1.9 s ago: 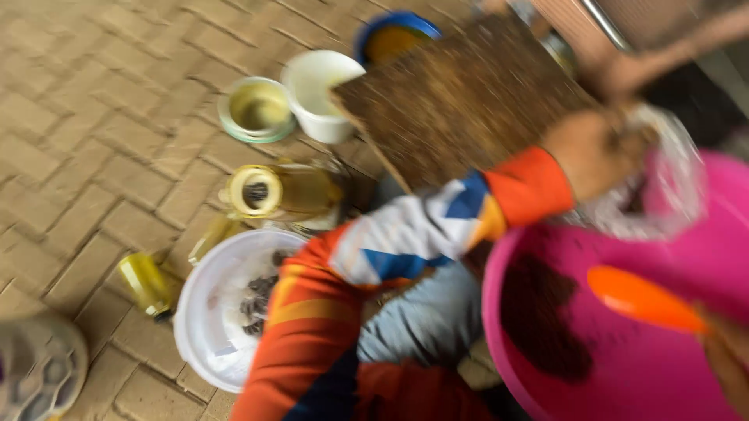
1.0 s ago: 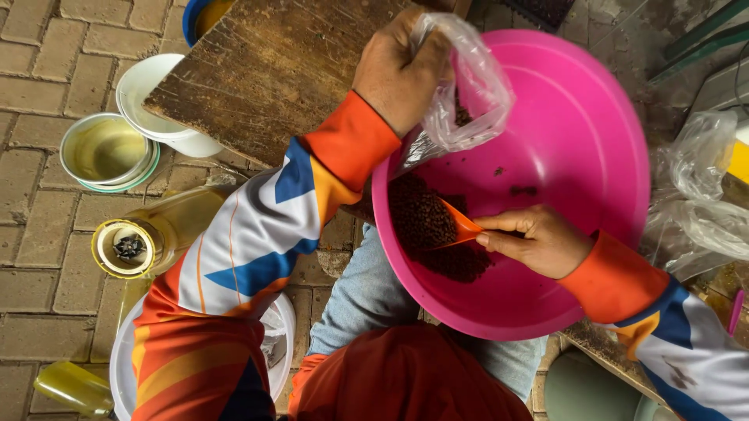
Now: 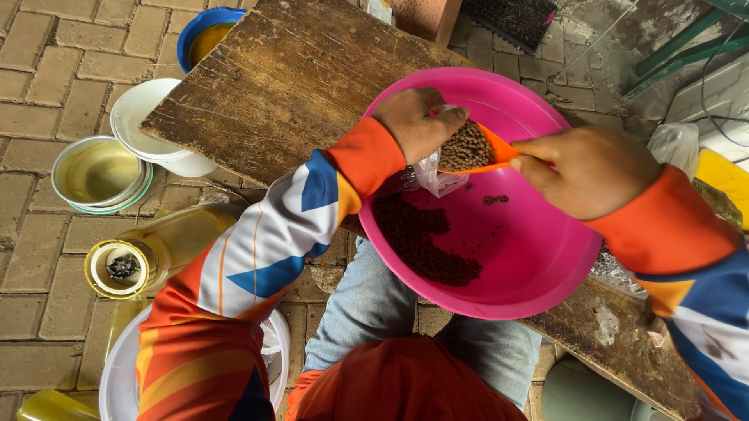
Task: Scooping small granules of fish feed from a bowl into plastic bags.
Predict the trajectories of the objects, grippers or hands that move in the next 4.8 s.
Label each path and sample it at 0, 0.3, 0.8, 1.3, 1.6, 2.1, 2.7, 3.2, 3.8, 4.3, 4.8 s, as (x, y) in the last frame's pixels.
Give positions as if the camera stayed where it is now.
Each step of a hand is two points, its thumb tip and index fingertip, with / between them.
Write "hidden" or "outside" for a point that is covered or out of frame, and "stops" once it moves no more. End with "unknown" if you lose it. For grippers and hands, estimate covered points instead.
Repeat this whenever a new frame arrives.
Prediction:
pink plastic basin: (480, 193) (480, 193) (480, 193) (476, 195) (474, 197) (504, 206) (531, 216) (505, 204) (517, 203) (512, 205) (516, 201)
orange plastic scoop: (487, 149) (460, 144) (557, 161) (518, 187) (506, 200) (519, 155) (453, 198) (537, 195) (506, 201) (548, 201) (539, 240)
clear plastic bag of feed: (435, 164) (440, 155) (439, 148) (430, 117) (418, 110) (426, 124) (443, 127) (435, 130) (438, 132) (443, 135) (458, 139)
left hand: (460, 115)/(440, 117) (451, 107)/(440, 112) (464, 132)/(419, 118) (426, 78)/(433, 82) (417, 64)/(421, 77) (413, 62)/(425, 79) (439, 64)/(454, 80) (436, 67)/(447, 85) (441, 74)/(457, 77) (449, 77)/(457, 88) (472, 73)/(476, 93)
right hand: (515, 168)/(511, 154) (489, 162)/(499, 159) (597, 190)/(613, 172) (556, 205)/(556, 192) (545, 208)/(546, 209) (558, 191)/(556, 168) (494, 215)/(486, 190) (592, 225)/(581, 207) (559, 219)/(549, 201) (598, 225)/(589, 197) (586, 247)/(582, 243)

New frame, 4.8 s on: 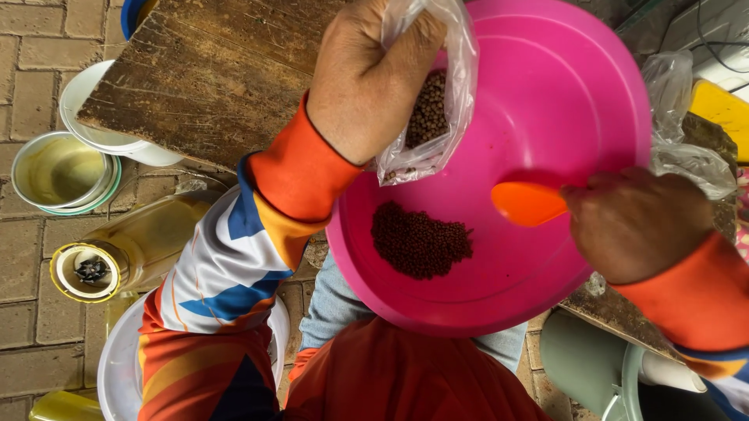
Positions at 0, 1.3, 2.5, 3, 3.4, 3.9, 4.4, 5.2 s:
pink plastic basin: (489, 167) (459, 160) stops
orange plastic scoop: (532, 203) (488, 142) (496, 181) (493, 162) stops
clear plastic bag of feed: (427, 99) (422, 137) (423, 114) (442, 84) (425, 82) (427, 83) (406, 80) (637, 132)
clear plastic bag of feed: (693, 170) (693, 170) (693, 170) (693, 170) (693, 170) (642, 198) (672, 195) outside
left hand: (435, 16)/(443, 42) (441, 95)/(440, 83) (439, 48)/(438, 64) outside (426, 23)/outside (411, 109)/(407, 35) (392, 37)/(409, 31) (715, 18)/outside
right hand: (582, 208)/(579, 203) (544, 164)/(529, 141) (514, 187)/(518, 135) (517, 82)/(522, 72) (612, 109)/(663, 24) (657, 207)/(695, 169) (692, 206)/(699, 193) (595, 190)/(628, 103)

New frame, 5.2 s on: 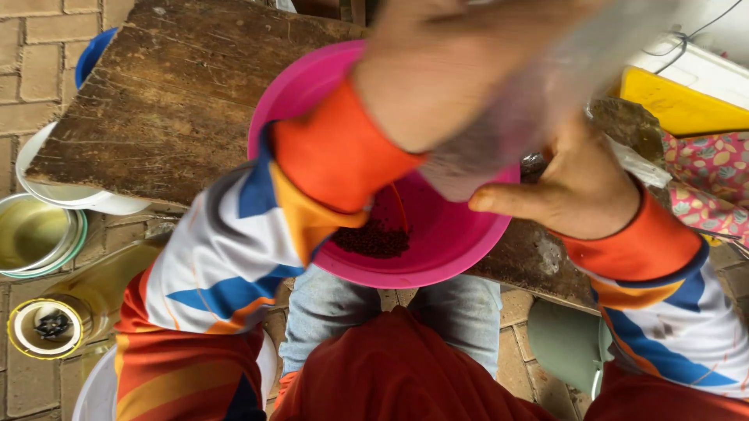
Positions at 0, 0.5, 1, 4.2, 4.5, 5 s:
pink plastic basin: (384, 170) (384, 170) (357, 178) (297, 131) (306, 134) (308, 124)
clear plastic bag of feed: (515, 123) (578, 156) (617, 176) hidden (536, 154) (504, 189)
left hand: (544, 28)/(574, 9) (322, 128)/(292, 61) (261, 196)/(259, 165) (240, 230)/(195, 183) (242, 220)/(201, 175) (270, 232)/(229, 202)

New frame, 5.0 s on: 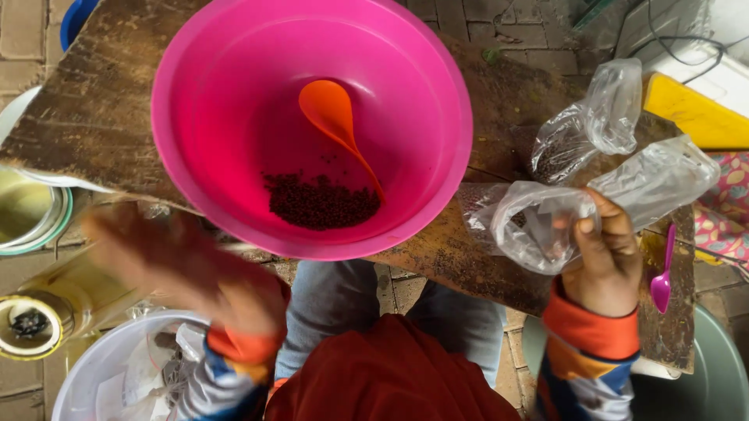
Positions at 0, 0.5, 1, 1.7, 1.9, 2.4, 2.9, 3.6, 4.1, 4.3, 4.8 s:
clear plastic bag of feed: (527, 222) (511, 242) (502, 248) (487, 236) (482, 234) (487, 232) (487, 232) (491, 216) (518, 214) (480, 244) (480, 244)
left hand: (249, 257)/(202, 216) (489, 267)/(487, 238) (454, 221)/(477, 224) (460, 232)/(475, 211) (462, 233)/(471, 203) (446, 301)/(444, 254) (165, 262)/(136, 225) (486, 234)/(467, 216) (485, 228)/(484, 197) (485, 287)/(487, 246) (211, 183)/(179, 146)
right hand: (584, 220)/(582, 198) (542, 278)/(536, 272) (506, 272)/(521, 238) (499, 274)/(516, 263) (478, 261)/(497, 237) (530, 229)/(563, 180) (494, 265)/(521, 225) (515, 242)/(505, 215) (533, 240)/(535, 200) (533, 256)/(531, 220) (402, 209)/(398, 171)

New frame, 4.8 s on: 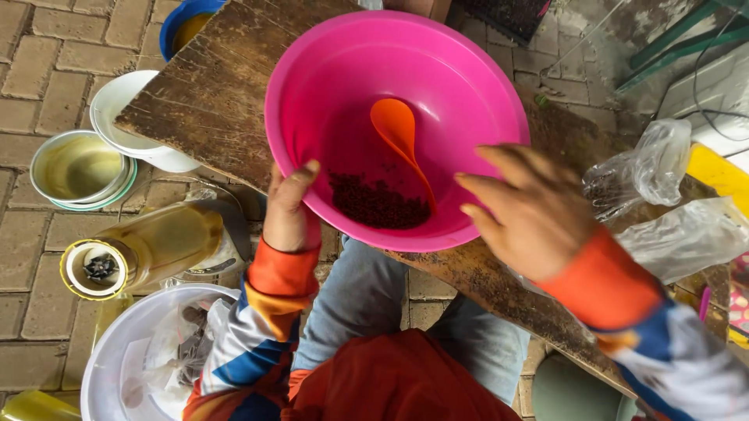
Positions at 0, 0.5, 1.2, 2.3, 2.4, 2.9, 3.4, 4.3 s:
pink plastic basin: (396, 131) (431, 148) (460, 170) (454, 161) (466, 163) (462, 168) (377, 138) (388, 133)
orange plastic scoop: (399, 140) (420, 109) (421, 154) (478, 198) (465, 210) (409, 226) (461, 172) (587, 224)
clear plastic bag of feed: (540, 252) (540, 252) (540, 252) (540, 252) (540, 252) (540, 252) (540, 252) (560, 257)
left hand: (301, 168)/(275, 134) (329, 248)/(303, 170) (342, 262)/(323, 206) (363, 263)/(345, 206) (375, 273)/(363, 214) (387, 280)/(374, 216) (312, 209)/(271, 155) (545, 286)/(552, 250)
right hand: (469, 214)/(470, 181) (434, 184)/(449, 181) (449, 177)/(454, 152) (513, 207)/(522, 206) (496, 217)/(503, 214) (427, 239)/(418, 227) (505, 204)/(493, 185) (643, 270)/(625, 248)

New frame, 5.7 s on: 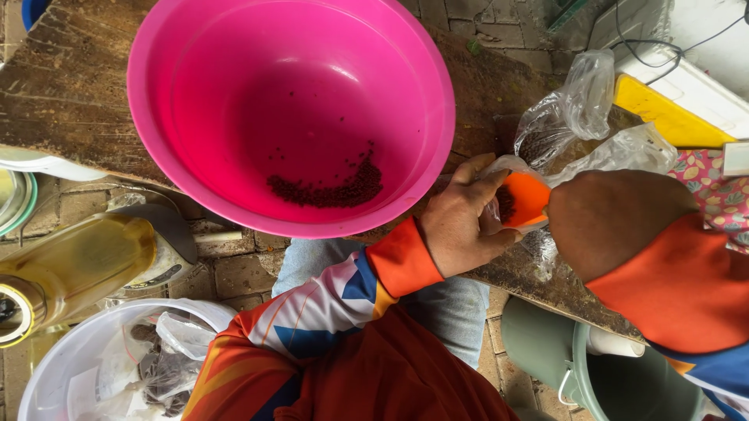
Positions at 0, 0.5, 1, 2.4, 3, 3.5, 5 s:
pink plastic basin: (291, 108) (291, 108) (291, 108) (395, 140) (409, 145) (425, 143) (281, 104)
orange plastic scoop: (523, 199) (571, 210) hidden (352, 153) (444, 158) (377, 212) (539, 231)
clear plastic bag of feed: (506, 199) (479, 261) stops
left hand: (515, 236)/(503, 168) (487, 266)/(484, 190) (174, 173)/(74, 145) (272, 269)/(239, 199) (296, 272)/(274, 193) (318, 273)/(306, 201) (471, 267)/(444, 193)
right hand: (578, 233)/(582, 223) (620, 235)/(624, 216) unknown

